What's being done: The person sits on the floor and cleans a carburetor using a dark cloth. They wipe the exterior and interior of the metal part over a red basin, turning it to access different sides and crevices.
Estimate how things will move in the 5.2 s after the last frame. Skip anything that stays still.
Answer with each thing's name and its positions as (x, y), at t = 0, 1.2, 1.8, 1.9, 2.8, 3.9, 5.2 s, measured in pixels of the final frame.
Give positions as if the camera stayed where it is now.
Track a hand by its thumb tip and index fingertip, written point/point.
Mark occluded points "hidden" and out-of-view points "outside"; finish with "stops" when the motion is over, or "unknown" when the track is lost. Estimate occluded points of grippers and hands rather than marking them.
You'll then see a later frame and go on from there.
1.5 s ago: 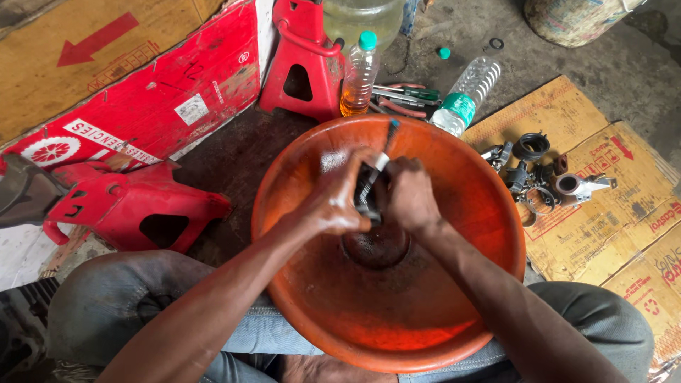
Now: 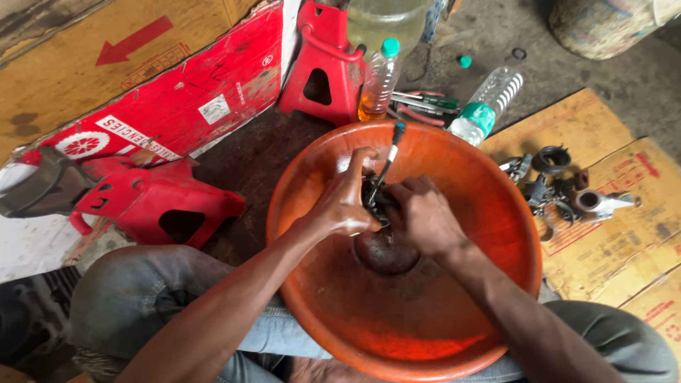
metal carburetor with black cable: (375, 199) (374, 198) (375, 193) (379, 195) (386, 204) (354, 180) (360, 203)
dark cloth: (389, 200) (402, 199) (426, 191) (418, 182) (414, 187) (396, 184) (379, 209)
left hand: (381, 228)/(377, 156) (374, 224)/(376, 155) (371, 221)/(375, 144) (375, 221)/(380, 150) (378, 232)/(401, 172) (346, 143)/(348, 147) (361, 164)/(363, 169)
right hand: (393, 200)/(393, 189) (404, 217)/(388, 197) (432, 198)/(415, 178) (418, 186)/(412, 172) (404, 197)/(397, 186) (399, 198)/(393, 187) (392, 217)/(366, 199)

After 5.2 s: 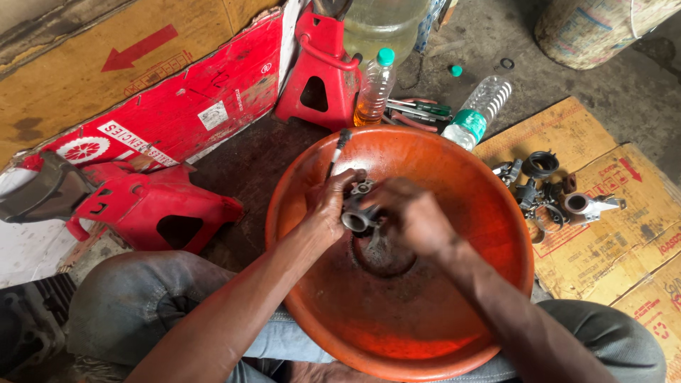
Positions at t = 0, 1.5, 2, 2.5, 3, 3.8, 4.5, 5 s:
metal carburetor with black cable: (360, 209) (356, 206) (358, 209) (379, 197) (360, 188) (361, 191) (364, 197) (365, 190)
dark cloth: (379, 215) (388, 196) (392, 195) (408, 203) (363, 204) (387, 201) (390, 199) (386, 206)
left hand: (361, 170)/(362, 175) (356, 166)/(356, 175) (358, 174)/(367, 180) (375, 168)/(387, 173) (356, 160)/(372, 173) (359, 162)/(366, 165) (363, 166)/(373, 171) (359, 164)/(374, 170)
right hand: (392, 223)/(366, 205) (409, 204)/(391, 189) (388, 200)/(382, 186) (404, 173)/(399, 170) (372, 223)/(362, 198) (369, 209)/(364, 202) (377, 191)/(377, 188) (403, 208)/(386, 198)

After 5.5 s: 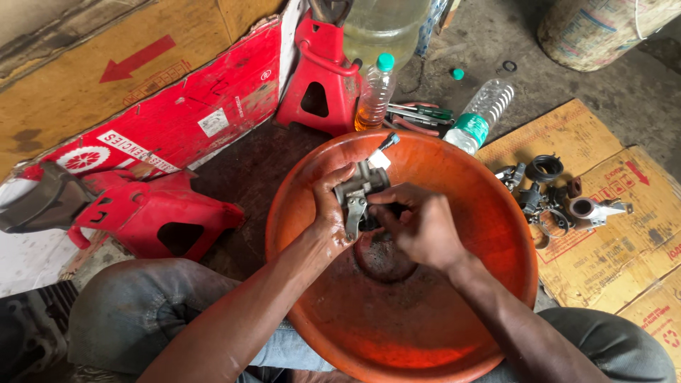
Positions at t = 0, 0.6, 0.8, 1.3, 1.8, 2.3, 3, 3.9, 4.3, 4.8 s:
metal carburetor with black cable: (361, 191) (364, 192) (361, 190) (360, 189) (357, 188) (359, 188) (354, 188) (352, 186) (355, 185) (365, 175)
dark cloth: (381, 213) (386, 202) (386, 209) (381, 215) (373, 214) (377, 208) (371, 214) (374, 205) (422, 190) (377, 227)
left hand: (351, 167)/(371, 172) (350, 164)/(375, 169) (346, 164)/(374, 167) (343, 162)/(365, 166) (341, 163)/(365, 168) (342, 163)/(369, 169) (337, 157)/(366, 158) (329, 162)/(358, 162) (328, 154)/(365, 163) (335, 145)/(361, 156)
right hand: (377, 214)/(372, 198) (393, 190)/(394, 189) (379, 198)/(379, 196) (398, 220)/(379, 202) (383, 212)/(371, 195) (398, 203)/(385, 191) (385, 214)/(372, 200) (364, 219)/(372, 199) (435, 176)/(429, 173) (376, 240)/(369, 230)

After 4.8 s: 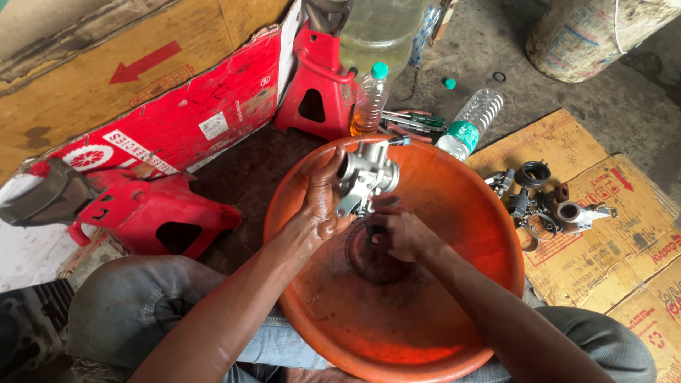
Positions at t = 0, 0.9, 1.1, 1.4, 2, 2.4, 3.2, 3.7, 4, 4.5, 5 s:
metal carburetor with black cable: (367, 176) (377, 201) (381, 206) (388, 209) (386, 211) (381, 211) (378, 197) (376, 211) (371, 212) (372, 201) (369, 200)
dark cloth: (378, 228) (437, 197) (433, 186) hidden hidden hidden (375, 224) (390, 207) (381, 205) (395, 216) (395, 222)
left hand: (338, 146)/(364, 157) (370, 178)/(375, 181) (375, 181)/(386, 188) (383, 180)/(391, 182) (374, 170)/(389, 178) (367, 168)/(383, 174) (372, 170)/(376, 178) (373, 169)/(387, 186) (367, 165)/(384, 188) (363, 155)/(381, 176) (364, 157)/(381, 172)
right hand: (377, 240)/(370, 231) (425, 190)/(425, 179) (422, 177)/(418, 173) (381, 128)/(390, 159) (355, 104)/(365, 139) (349, 158)/(357, 149) (378, 219)/(370, 212) (395, 220)/(391, 203) (375, 206)/(372, 189) (422, 219)/(418, 209) (396, 210)/(393, 204)

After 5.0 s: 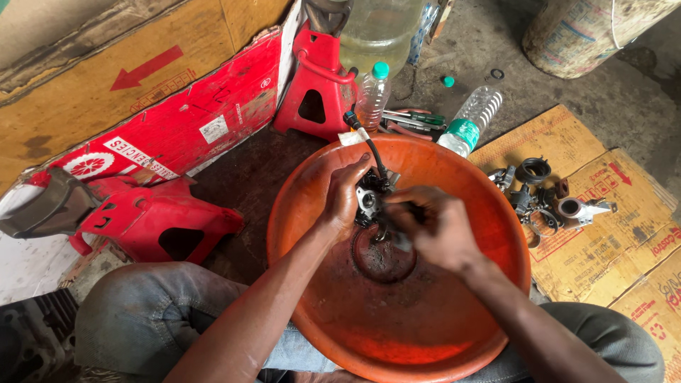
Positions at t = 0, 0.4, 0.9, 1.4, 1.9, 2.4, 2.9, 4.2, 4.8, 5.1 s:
metal carburetor with black cable: (371, 200) (377, 197) (384, 197) (382, 198) (374, 202) (370, 196) (371, 197) (372, 199) (381, 194) (393, 194)
dark cloth: (398, 221) (388, 209) (379, 234) (377, 231) (394, 235) (434, 207) (380, 220) (416, 224) (381, 225) (382, 238)
left hand: (366, 157)/(382, 172) (371, 162)/(384, 180) (381, 169)/(379, 182) (380, 168)/(373, 195) (363, 161)/(380, 178) (358, 155)/(370, 170) (366, 156)/(380, 174) (366, 155)/(376, 175) (379, 166)/(383, 184) (387, 170)/(382, 184)
right hand: (399, 210)/(396, 203) (379, 227)/(373, 207) (375, 244)/(366, 228) (387, 242)/(372, 224) (397, 231)/(393, 217) (434, 203)/(433, 194) (386, 210)/(389, 196) (430, 195)/(431, 185) (404, 202)/(397, 224) (375, 240)/(384, 246)

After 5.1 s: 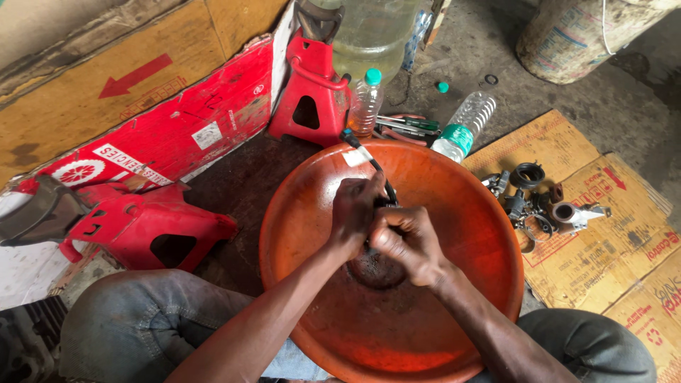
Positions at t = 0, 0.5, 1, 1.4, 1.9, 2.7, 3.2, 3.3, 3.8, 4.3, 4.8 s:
metal carburetor with black cable: (385, 200) (385, 207) (386, 206) (382, 207) (388, 216) (380, 220) (360, 201) (361, 202) (364, 202) (378, 218) (358, 246)
dark cloth: (372, 245) (396, 224) (382, 229) (382, 244) (393, 235) (373, 236) (393, 230) (406, 229) (390, 226) (377, 233) (375, 251)
left hand: (379, 176)/(375, 190) (383, 177)/(380, 195) (377, 185)/(381, 187) (373, 175)/(376, 193) (385, 182)/(378, 206) (379, 202)/(381, 218) (350, 170)/(363, 180) (349, 170)/(362, 179) (354, 172)/(368, 179) (378, 193)/(374, 209) (382, 210)/(365, 219)
right hand: (365, 246)/(375, 252) (340, 301)/(362, 274) (461, 172)/(420, 198) (356, 256)/(365, 257) (334, 303)/(348, 280) (348, 294)/(366, 282) (455, 187)/(455, 206) (468, 182)/(467, 203) (385, 258)/(409, 260) (341, 297)/(353, 279) (362, 312)/(358, 291)

